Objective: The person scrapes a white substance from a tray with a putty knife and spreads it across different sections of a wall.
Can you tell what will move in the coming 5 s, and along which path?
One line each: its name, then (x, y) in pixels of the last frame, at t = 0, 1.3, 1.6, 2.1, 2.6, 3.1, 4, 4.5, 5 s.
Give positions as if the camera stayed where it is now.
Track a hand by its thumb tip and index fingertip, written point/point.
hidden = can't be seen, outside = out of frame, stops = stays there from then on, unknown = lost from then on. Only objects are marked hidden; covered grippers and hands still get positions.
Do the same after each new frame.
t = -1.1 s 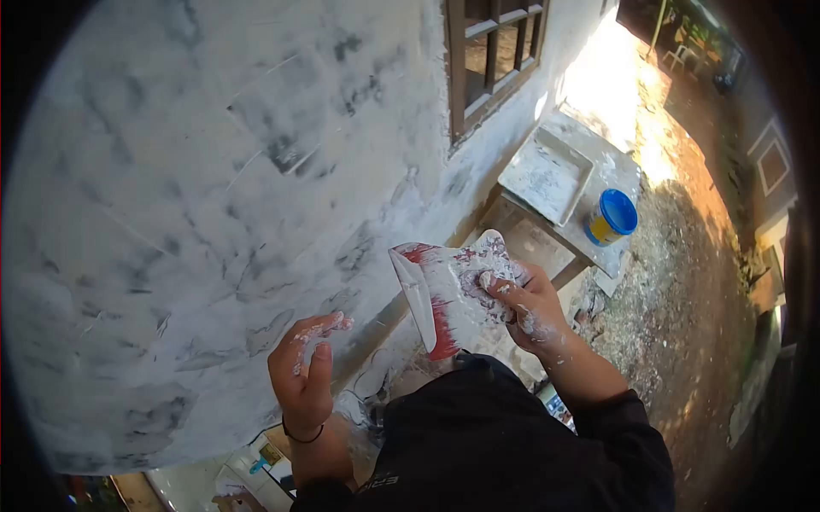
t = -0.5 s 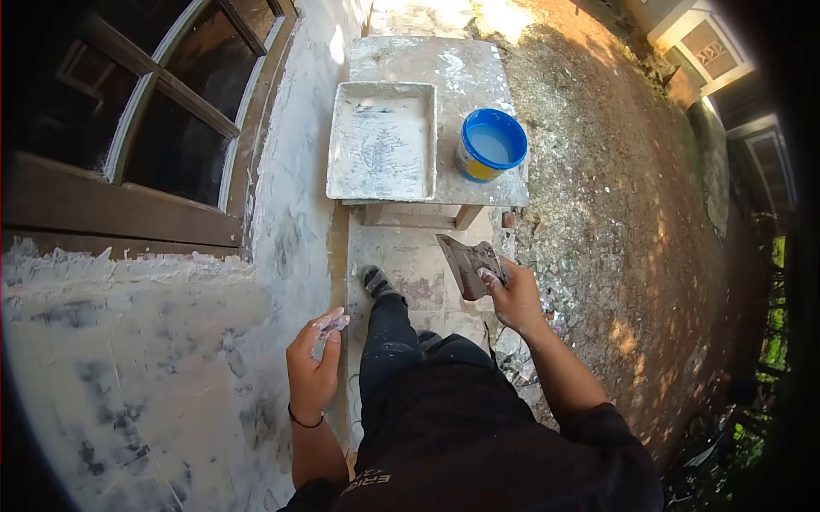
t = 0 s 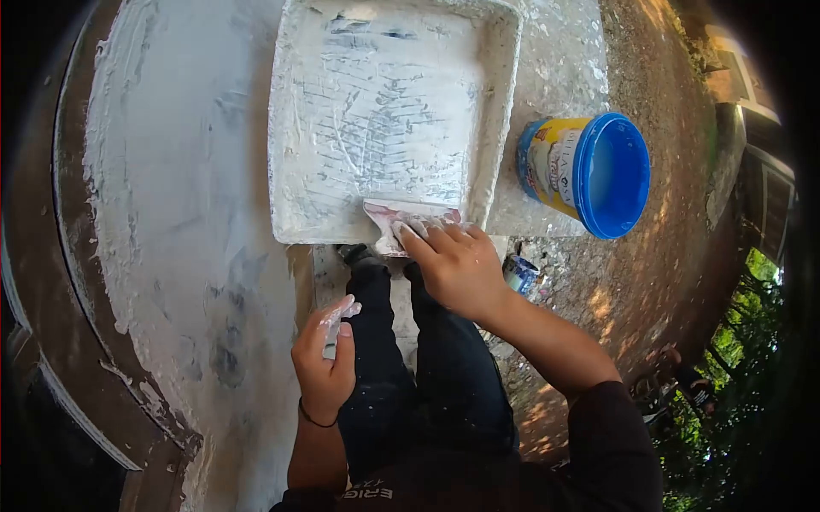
plaster-covered red putty knife: (407, 223) (408, 236) (374, 239) (397, 221) (402, 208) (411, 212) (409, 221) (426, 235) (396, 434)
left hand: (341, 326)/(347, 302) (350, 309)/(351, 291) (339, 314)/(340, 294) stops
right hand: (428, 258)/(410, 231) (440, 262)/(419, 234) (408, 260)/(386, 235) (421, 229)/(396, 213) (430, 211)/(407, 200) (440, 223)/(418, 210) (429, 226)/(414, 216) (450, 232)/(435, 224) (447, 432)/(403, 402)

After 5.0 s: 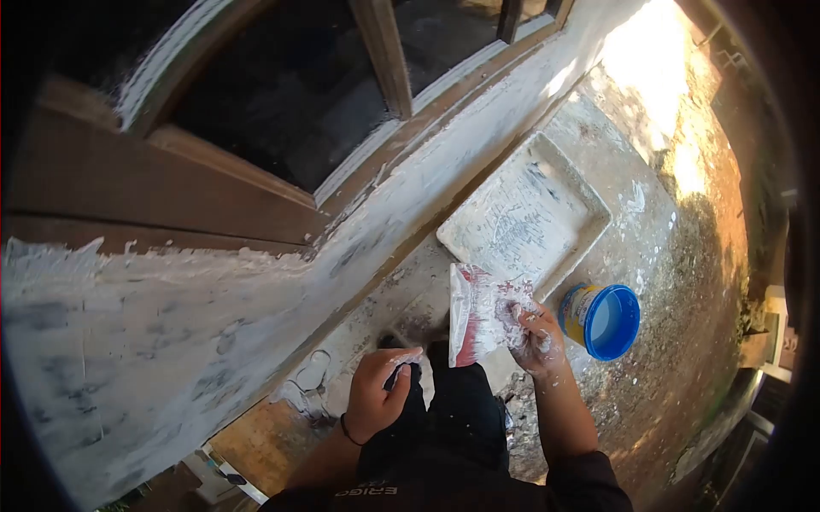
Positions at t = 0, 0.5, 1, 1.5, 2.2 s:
plaster-covered red putty knife: (487, 314) (287, 485) outside (130, 501) hidden
left hand: (404, 367)/(414, 353) outside outside outside unknown
right hand: (518, 314)/(505, 296) (294, 495)/(279, 469) outside/(194, 508) (127, 503)/(119, 493) unknown

